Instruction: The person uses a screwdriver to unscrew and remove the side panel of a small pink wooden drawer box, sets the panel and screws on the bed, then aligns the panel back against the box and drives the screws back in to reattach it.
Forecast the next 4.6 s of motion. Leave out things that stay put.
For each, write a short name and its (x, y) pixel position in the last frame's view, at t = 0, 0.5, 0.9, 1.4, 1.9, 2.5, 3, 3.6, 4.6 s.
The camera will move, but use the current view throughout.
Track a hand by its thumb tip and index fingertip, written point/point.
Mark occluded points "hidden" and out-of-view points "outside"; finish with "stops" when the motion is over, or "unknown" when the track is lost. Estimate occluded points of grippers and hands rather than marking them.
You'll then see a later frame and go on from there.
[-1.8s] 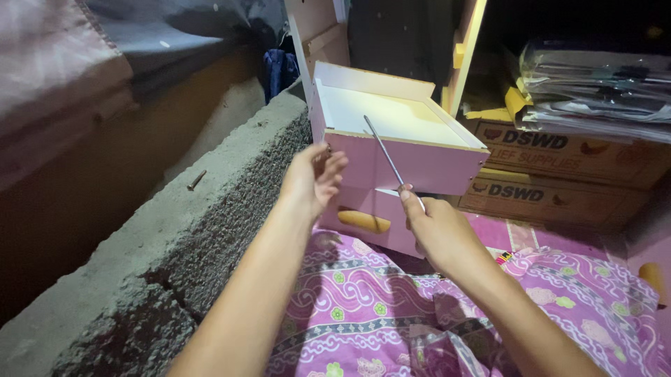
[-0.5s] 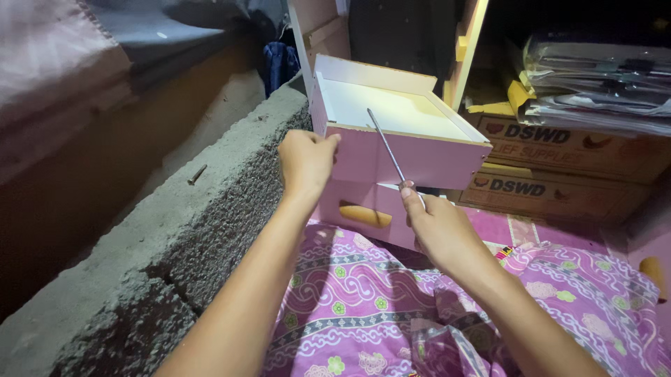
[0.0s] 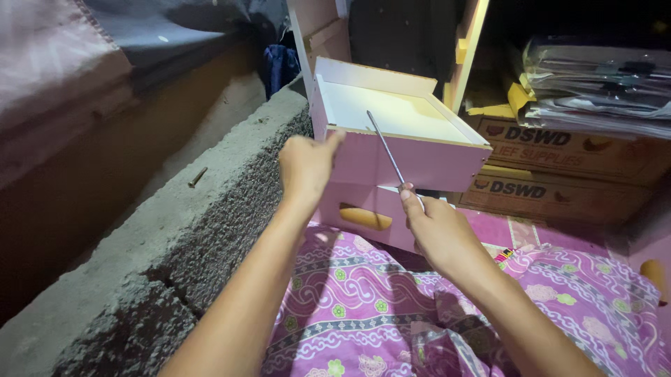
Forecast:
screwdriver with pink handle: (405, 185) (392, 164) (389, 175) (391, 182) (390, 184) (389, 185) (387, 185) (386, 186) (400, 221)
left hand: (337, 140)/(326, 163) (323, 140)/(330, 138) (338, 142)/(321, 163) (330, 146)/(340, 150) (333, 142)/(318, 145) (332, 140)/(344, 144) (333, 143)/(321, 155) (328, 141)/(335, 145) (327, 152)/(337, 156)
right hand: (405, 191)/(415, 231) (393, 166)/(403, 204) (381, 181)/(399, 205) (389, 189)/(405, 222) (388, 193)/(404, 225) (388, 196)/(405, 227) (386, 195)/(404, 227) (385, 194)/(400, 229) (401, 219)/(401, 257)

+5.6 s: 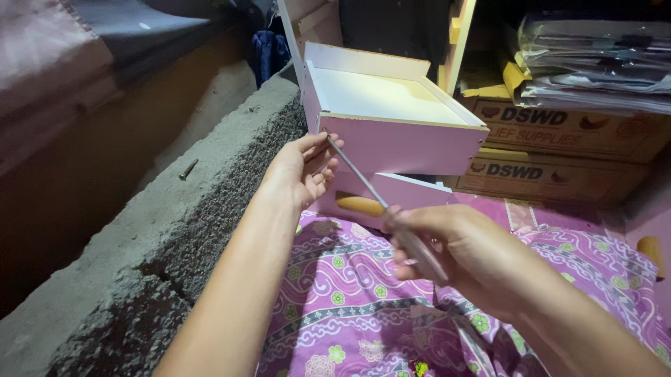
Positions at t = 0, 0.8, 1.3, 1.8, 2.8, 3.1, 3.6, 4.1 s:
screwdriver with pink handle: (391, 213) (362, 202) (413, 219) (380, 167) (314, 202) (310, 205) stops
left hand: (323, 135)/(333, 139) (324, 137)/(334, 134) (325, 136)/(330, 148) (334, 150)/(360, 173) (314, 158)/(335, 177) (312, 161)/(331, 172) (308, 160)/(326, 181) (310, 161)/(330, 180)
right hand: (409, 214)/(391, 232) (355, 189)/(350, 202) (385, 228)/(417, 228) (375, 174)/(377, 185) (336, 124)/(326, 148) (325, 127)/(321, 148) (329, 130)/(317, 151) (326, 134)/(331, 153)

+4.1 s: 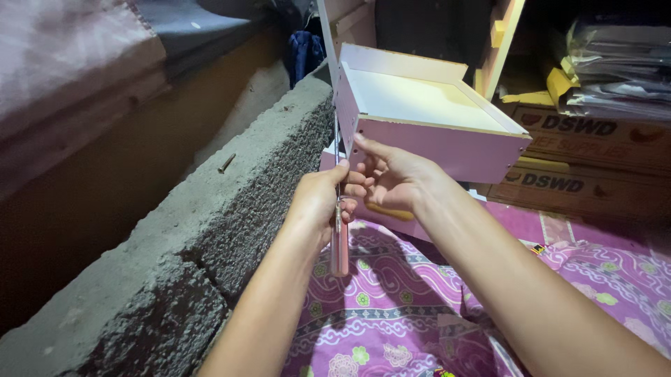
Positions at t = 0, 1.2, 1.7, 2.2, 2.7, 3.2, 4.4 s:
screwdriver with pink handle: (339, 206) (342, 237) (341, 236) (339, 237) (357, 236) (329, 184) (487, 140)
long metal screw: hidden (405, 299) (392, 270) (378, 237) (362, 202) (263, 152) (228, 177)
left hand: (343, 161)/(361, 182) (353, 214)/(360, 218) (352, 217)/(358, 220) (334, 227)/(344, 200) (351, 188)/(369, 197) (269, 156)/(272, 169) (367, 100)/(377, 125)
right hand: (359, 136)/(363, 155) (423, 305)/(414, 292) (418, 295)/(415, 289) (416, 237)/(416, 238) (365, 201)/(371, 198) (337, 200)/(338, 219) (463, 159)/(463, 170)

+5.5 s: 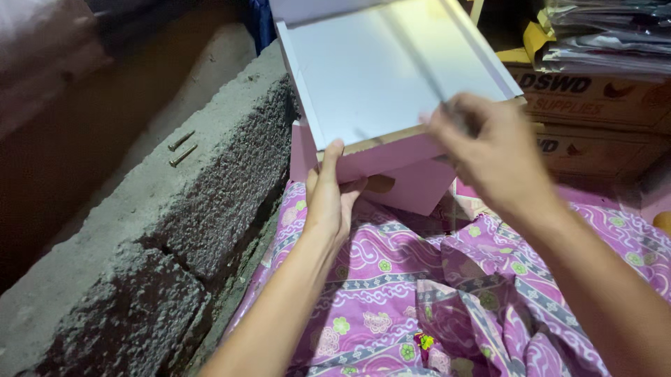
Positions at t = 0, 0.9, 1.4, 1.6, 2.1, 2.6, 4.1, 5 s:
screwdriver with pink handle: (445, 107) (405, 131) (489, 110) (485, 119) (535, 114) (553, 127) (579, 98) (582, 99)
pink drawer with loose panel: (393, 89) (429, 135) (486, 170) (484, 169) (486, 175) (493, 181) (500, 173) (508, 165)
left hand: (334, 143)/(340, 143) (354, 184)/(336, 163) (434, 152)/(410, 118) (434, 157)/(405, 118) (439, 180)/(386, 127) (454, 192)/(402, 129) (502, 144)/(482, 136) (548, 141)/(495, 141)
right hand: (432, 117)/(436, 140) (379, 140)/(400, 158) (451, 116)/(464, 143) (449, 125)/(464, 144) (480, 123)/(493, 130) (497, 131)/(510, 135) (526, 94)/(520, 106) (526, 94)/(540, 107)

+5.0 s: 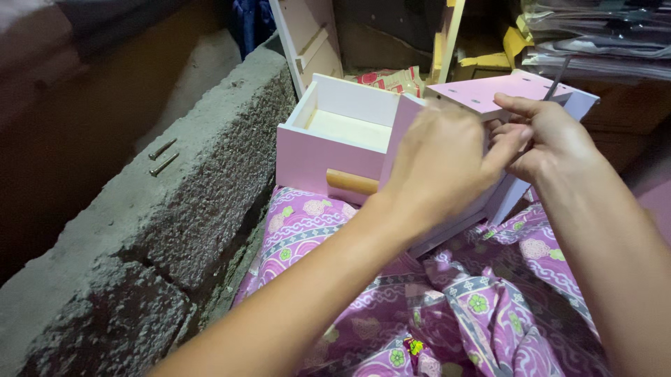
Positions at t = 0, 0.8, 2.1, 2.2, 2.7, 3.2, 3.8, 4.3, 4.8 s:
screwdriver with pink handle: (548, 96) (540, 102) (508, 126) (498, 132) (496, 140) (522, 138) (537, 83) (571, 66) hidden
pink drawer with loose panel: (484, 162) (473, 162) (462, 170) (457, 169) (454, 169) (462, 167) (468, 147) (483, 159) (487, 140)
left hand: (516, 137)/(469, 140) (486, 185)/(407, 136) (433, 180)/(369, 121) (431, 179)/(369, 119) (389, 130)/(387, 134) (342, 113)/(342, 117) (439, 88)/(443, 117) (469, 87)/(473, 114) outside/(494, 13)
right hand: (497, 93)/(511, 105) (493, 103)/(502, 113) (457, 131)/(464, 142) (456, 134)/(462, 146) (452, 138)/(469, 149) (491, 126)/(488, 144) (505, 87)/(504, 97) (540, 80)/(525, 90) outside/(548, 15)

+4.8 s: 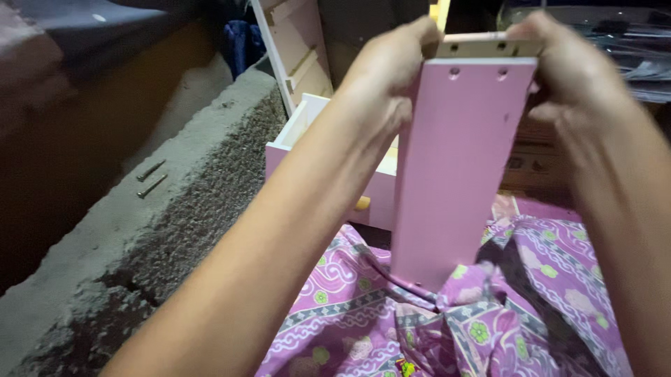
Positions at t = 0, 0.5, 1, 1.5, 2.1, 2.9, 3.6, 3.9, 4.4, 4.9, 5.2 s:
screwdriver with pink handle: hidden hidden hidden (520, 102) (522, 102) (505, 103) (504, 102) (524, 104) (488, 106) stops
pink drawer with loose panel: (461, 157) (442, 152) (425, 203) (447, 209) (447, 213) (431, 215) (431, 212) (451, 211) (423, 214) (420, 216) (416, 216)
pink drawer with wooden handle: (309, 147) (309, 147) (309, 147) (337, 163) (342, 136) (327, 100) (332, 107) (337, 99) (351, 90) (366, 82) (367, 99)
left hand: (447, 24)/(459, 43) (389, 10)/(415, 30) (398, 97)/(407, 110) (348, 149)/(333, 174) (328, 126)/(328, 157) (313, 94)/(310, 129) (286, 159)/(318, 159) (298, 127)/(330, 135) (331, 77)/(338, 140) (343, 63)/(356, 111) (337, 87)/(356, 123)
right hand: (513, 26)/(509, 43) outside/(496, 11) (460, 104)/(473, 119) (501, 119)/(499, 128) (499, 119)/(493, 127) (483, 119)/(487, 132) (481, 118)/(481, 128) (501, 124)/(494, 132) (462, 119)/(478, 131) (458, 122)/(482, 141) (459, 121)/(490, 141)

